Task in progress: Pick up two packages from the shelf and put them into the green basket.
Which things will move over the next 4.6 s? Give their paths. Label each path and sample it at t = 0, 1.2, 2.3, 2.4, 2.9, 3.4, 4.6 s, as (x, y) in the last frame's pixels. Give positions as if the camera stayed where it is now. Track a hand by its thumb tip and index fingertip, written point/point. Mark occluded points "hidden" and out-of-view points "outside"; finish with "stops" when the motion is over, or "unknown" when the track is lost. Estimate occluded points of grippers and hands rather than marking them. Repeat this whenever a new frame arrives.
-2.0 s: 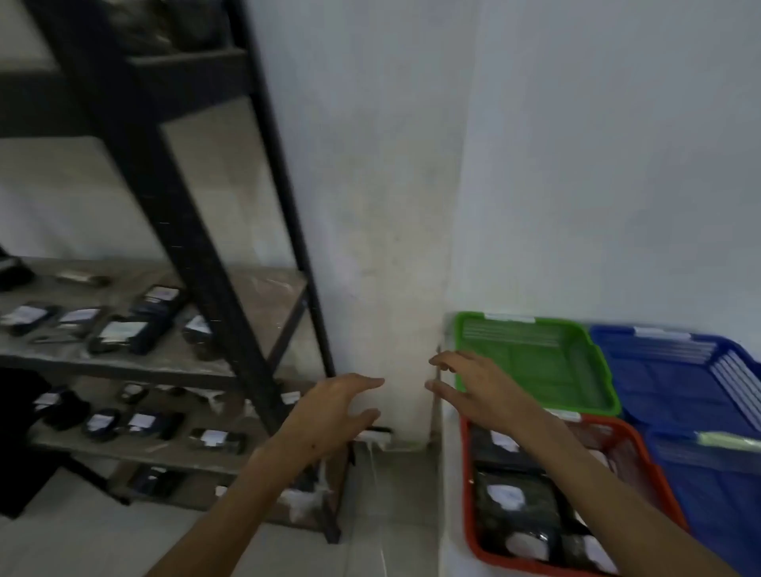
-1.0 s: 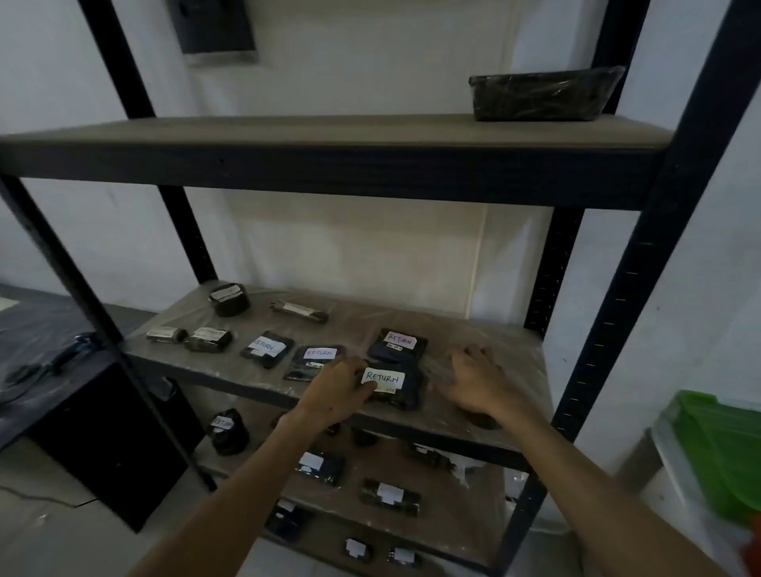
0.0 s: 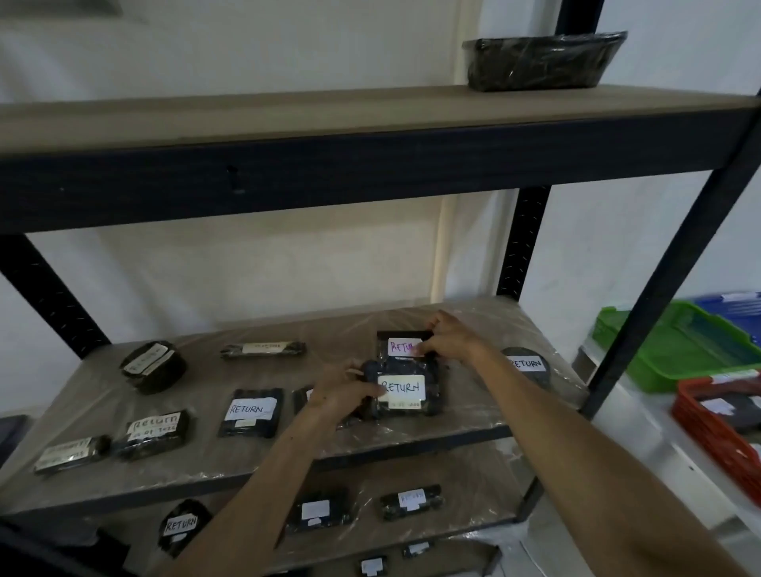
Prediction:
black package with bumpy corners and white RETURN label: (402, 390) outside (714, 331) (711, 337) (688, 356) (692, 351) outside
flat black package with pink RETURN label: (404, 347) outside (755, 323) (733, 324) (654, 344) (631, 352) (653, 352)
left hand: (386, 393)/(376, 376) outside/(733, 444) (689, 337)/(673, 331) (680, 342)/(665, 331) (654, 369)/(645, 360) (657, 368)/(652, 368) (627, 436)/(607, 408)
right hand: (411, 353)/(424, 332) outside outside (743, 319)/(747, 318) (667, 336)/(668, 334) (648, 350)/(643, 344) (687, 418)/(641, 387)

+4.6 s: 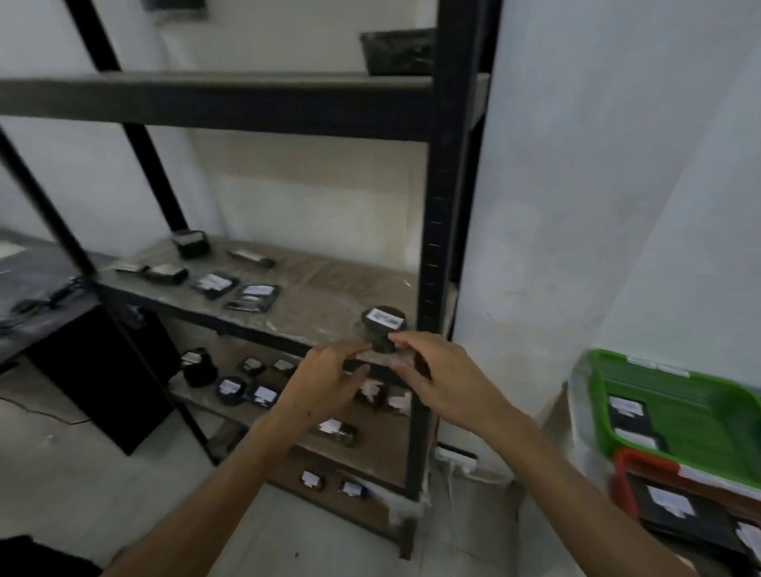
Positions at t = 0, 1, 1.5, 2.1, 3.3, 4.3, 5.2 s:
small black rectangular package with white RETURN label: (214, 284) (204, 274) (173, 261) (285, 372) (697, 398) (756, 430) (672, 416)
shiny plastic-wrapped package with blue RETURN label: (254, 296) (237, 287) (224, 282) (363, 421) outside (703, 457) (703, 457)
left hand: (365, 368)/(371, 346) (210, 286)/(204, 278) (195, 286)/(209, 270) (311, 392)/(334, 371) (670, 409)/(665, 399) (739, 438)/(730, 431) (679, 446)/(671, 439)
right hand: (392, 361)/(390, 335) (242, 304)/(264, 283) (238, 297)/(255, 282) (388, 431)/(398, 414) outside (755, 424)/(738, 406) (681, 407)/(671, 401)

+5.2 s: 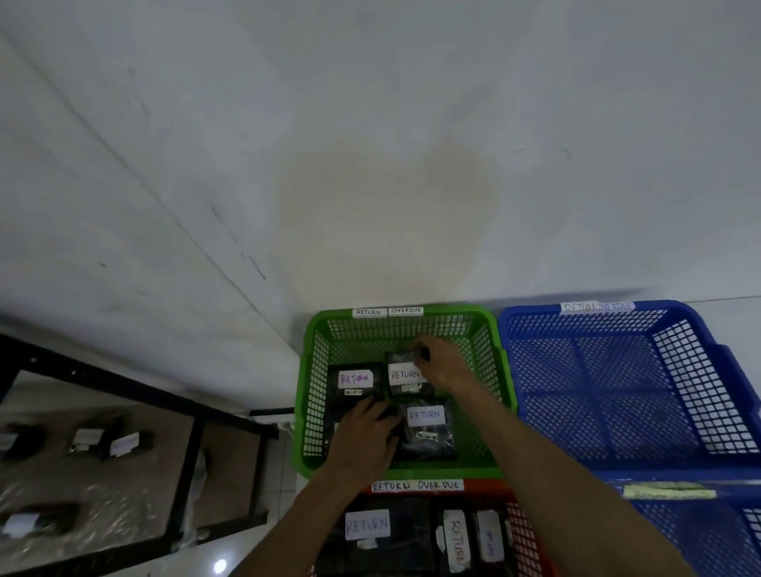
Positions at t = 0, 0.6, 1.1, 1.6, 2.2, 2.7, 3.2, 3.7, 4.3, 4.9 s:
left hand: (396, 432)/(401, 412) (392, 431)/(397, 407) (353, 434)/(358, 405) outside outside outside outside outside outside outside
right hand: (419, 358)/(413, 349) (413, 380)/(420, 347) (414, 398)/(416, 374) outside outside outside outside outside outside outside

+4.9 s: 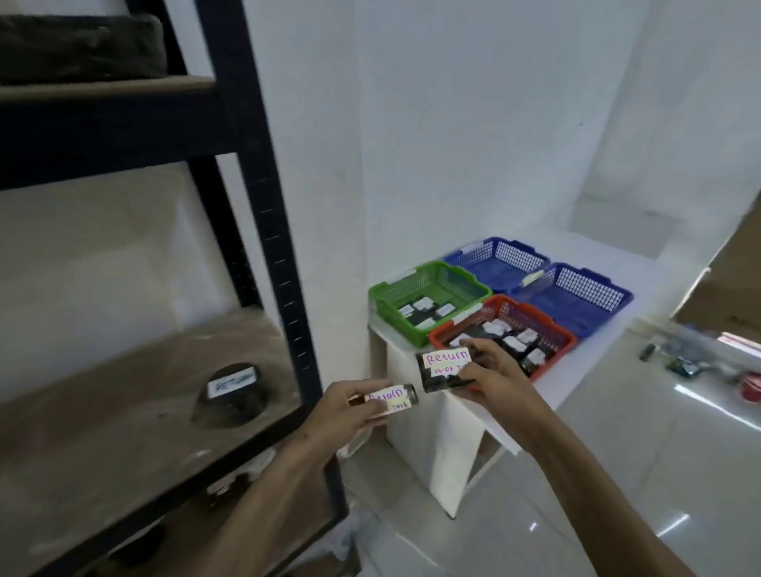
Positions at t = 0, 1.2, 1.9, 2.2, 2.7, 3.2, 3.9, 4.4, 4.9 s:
small narrow package with pink Return label: (390, 399) (443, 285) (442, 291) (439, 290) (443, 293) (446, 293) stops
small dark box package with dated pink Return label: (446, 368) (465, 289) (466, 300) stops
left hand: (383, 410)/(391, 392) (445, 286)/(438, 287) (443, 292)/(437, 293) (443, 291)/(433, 291) (440, 296)/(441, 295) (444, 302)/(444, 300) (429, 286)/(423, 277) (309, 390)/(303, 375) outside
right hand: (462, 373)/(456, 350) (468, 281)/(451, 284) (459, 280)/(450, 283) (453, 275)/(447, 277) (441, 287)/(430, 283) (450, 294)/(439, 292) (435, 276)/(429, 273) (338, 353)/(316, 346) outside

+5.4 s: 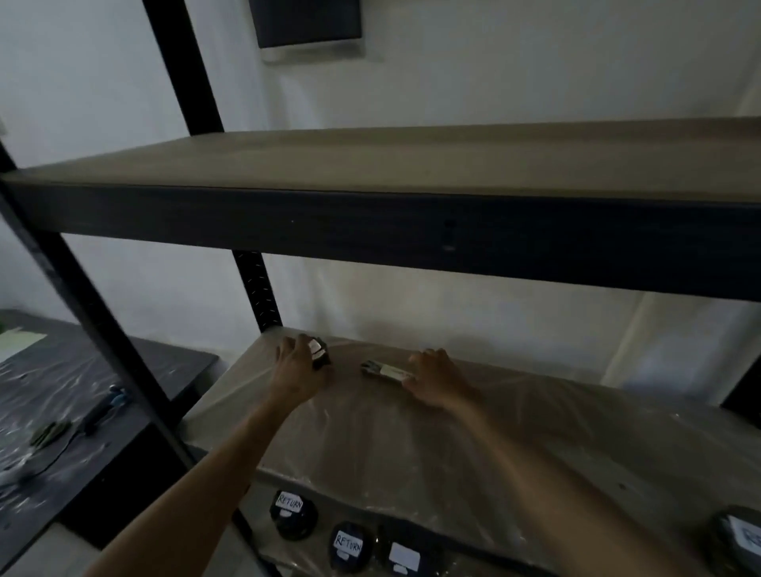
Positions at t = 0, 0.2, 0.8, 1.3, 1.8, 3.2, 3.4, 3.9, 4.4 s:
round black package with RETURN and date labels: (314, 352) (313, 351) (374, 395) outside outside outside outside outside outside
long thin wrapped package with white label: (390, 372) (390, 373) (469, 418) outside outside outside outside outside outside
left hand: (329, 370)/(309, 347) (328, 365)/(300, 330) (379, 434)/(385, 377) outside outside outside outside outside outside
right hand: (405, 378)/(414, 368) (405, 381)/(408, 378) (482, 450)/(488, 429) outside outside outside outside outside outside

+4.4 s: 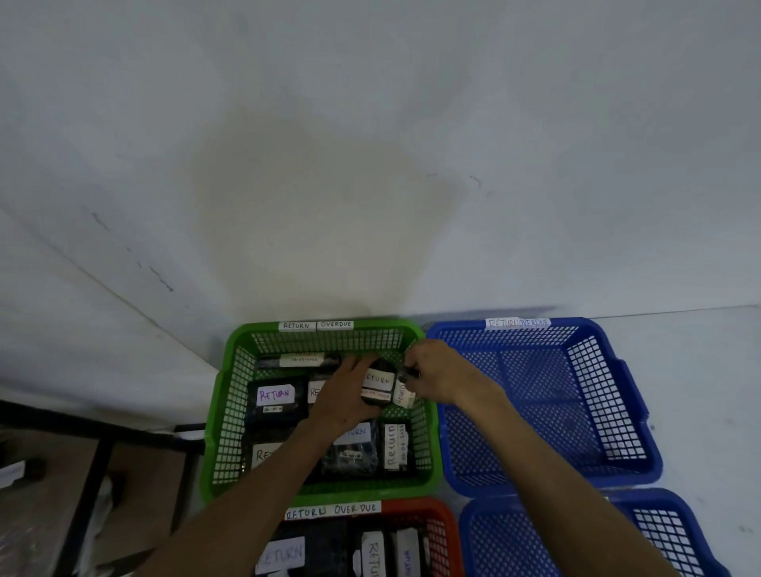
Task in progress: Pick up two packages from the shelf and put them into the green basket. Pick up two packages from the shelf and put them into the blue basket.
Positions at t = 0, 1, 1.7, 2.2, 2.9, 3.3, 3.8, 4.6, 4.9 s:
small narrow package with pink Return label: (404, 390) (365, 353) (363, 356) hidden hidden hidden hidden hidden hidden
left hand: (386, 410)/(376, 355) (360, 422)/(354, 395) (337, 420)/(339, 392) outside/(114, 526) outside outside outside outside outside
right hand: (407, 378)/(411, 371) (385, 351)/(383, 342) (380, 355)/(382, 352) (186, 498)/(197, 491) outside outside outside outside outside

